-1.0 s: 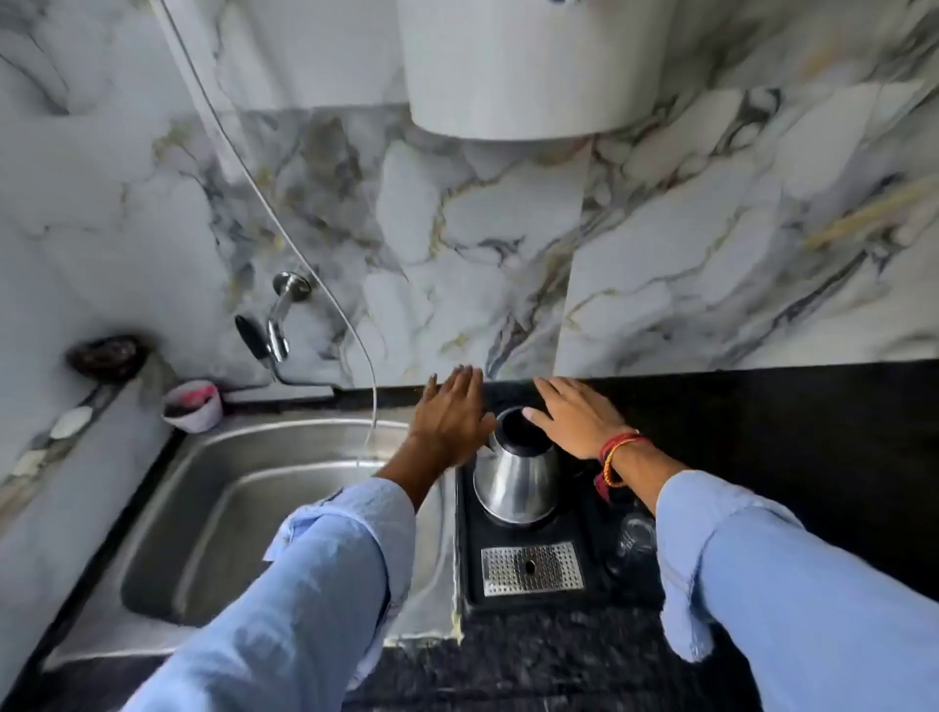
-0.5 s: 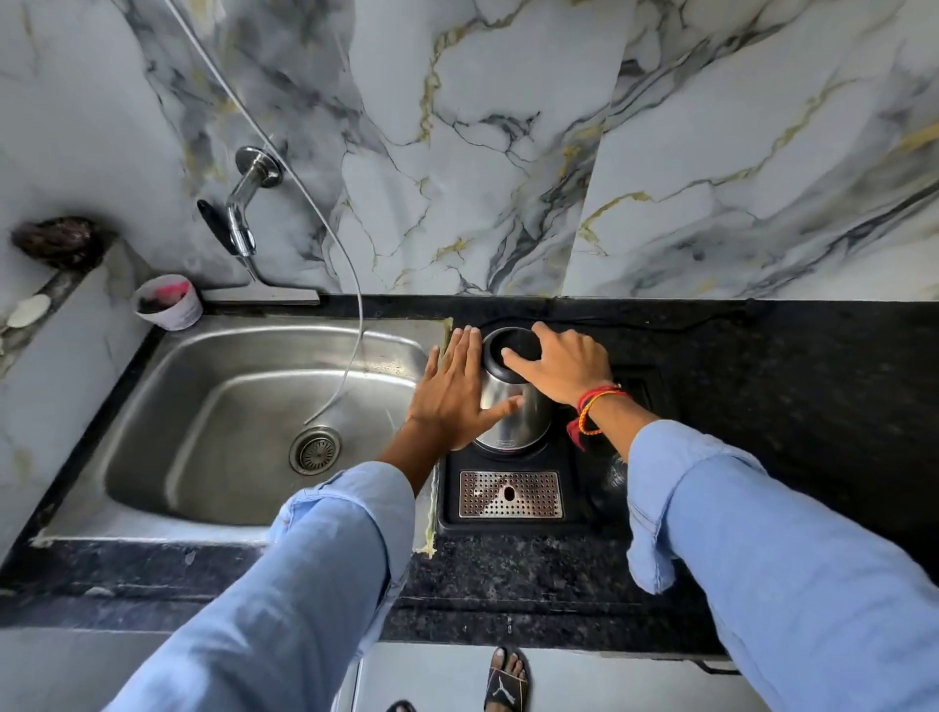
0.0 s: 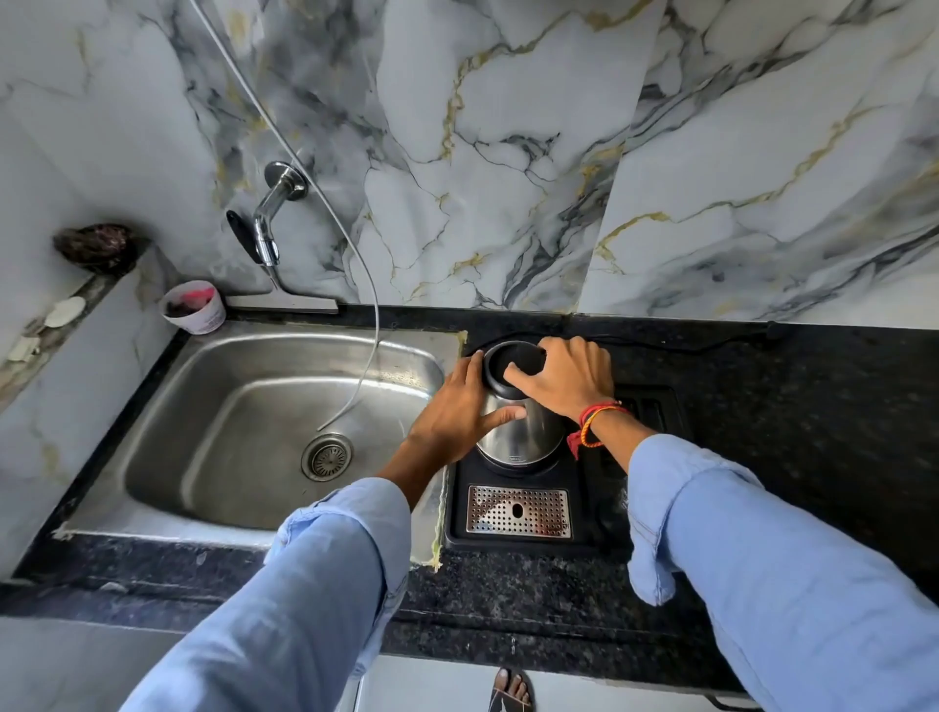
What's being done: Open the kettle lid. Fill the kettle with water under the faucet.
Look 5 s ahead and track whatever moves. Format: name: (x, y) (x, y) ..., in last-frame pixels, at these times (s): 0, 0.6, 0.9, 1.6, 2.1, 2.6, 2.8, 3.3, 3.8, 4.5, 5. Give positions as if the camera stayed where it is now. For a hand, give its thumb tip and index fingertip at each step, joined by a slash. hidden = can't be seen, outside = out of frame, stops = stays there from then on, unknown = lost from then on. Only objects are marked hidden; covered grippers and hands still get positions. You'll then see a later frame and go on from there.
stainless steel electric kettle with black lid: (518, 408) (377, 331) (313, 341) (299, 330) (294, 326) (294, 324) (293, 325) (286, 323) stops
left hand: (524, 410)/(478, 352) (364, 309)/(318, 252) (280, 316)/(255, 271) (282, 245)/(262, 268) (264, 285)/(264, 260) (271, 308)/(252, 260) (267, 309)/(252, 262) (263, 309)/(251, 262) (263, 310)/(249, 262) (262, 249)/(271, 254) (260, 250)/(271, 273)
right hand: (508, 367)/(543, 371) (378, 240)/(411, 267) (355, 268)/(364, 273) (314, 255)/(325, 277) (305, 246)/(320, 273) (316, 249)/(320, 271) (312, 248)/(317, 270) (297, 241)/(307, 267) (306, 245)/(318, 272) (300, 237)/(309, 268) (295, 244)/(302, 277)

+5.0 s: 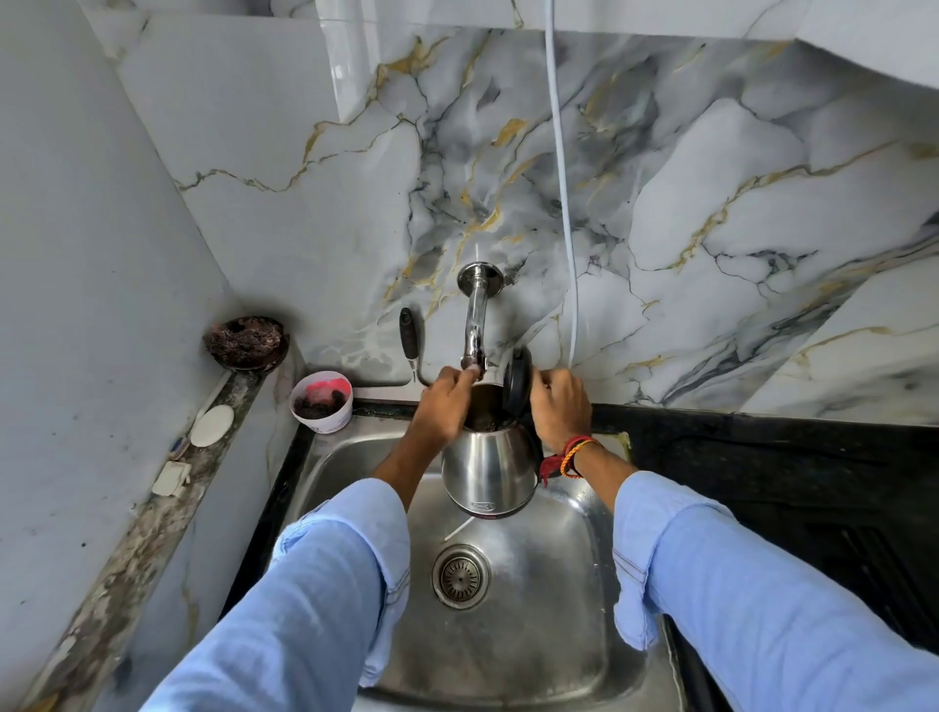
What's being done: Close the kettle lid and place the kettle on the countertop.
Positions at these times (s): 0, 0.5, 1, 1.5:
stainless steel electric kettle with black lid: (490, 452) (607, 509) (809, 557) (850, 596)
left hand: (476, 366)/(472, 387) (641, 477)/(587, 401) (896, 546)/(756, 415) (902, 599)/(776, 504)
right hand: (530, 365)/(533, 402) (658, 400)/(664, 451) (851, 427)/(895, 492) (872, 486)/(925, 544)

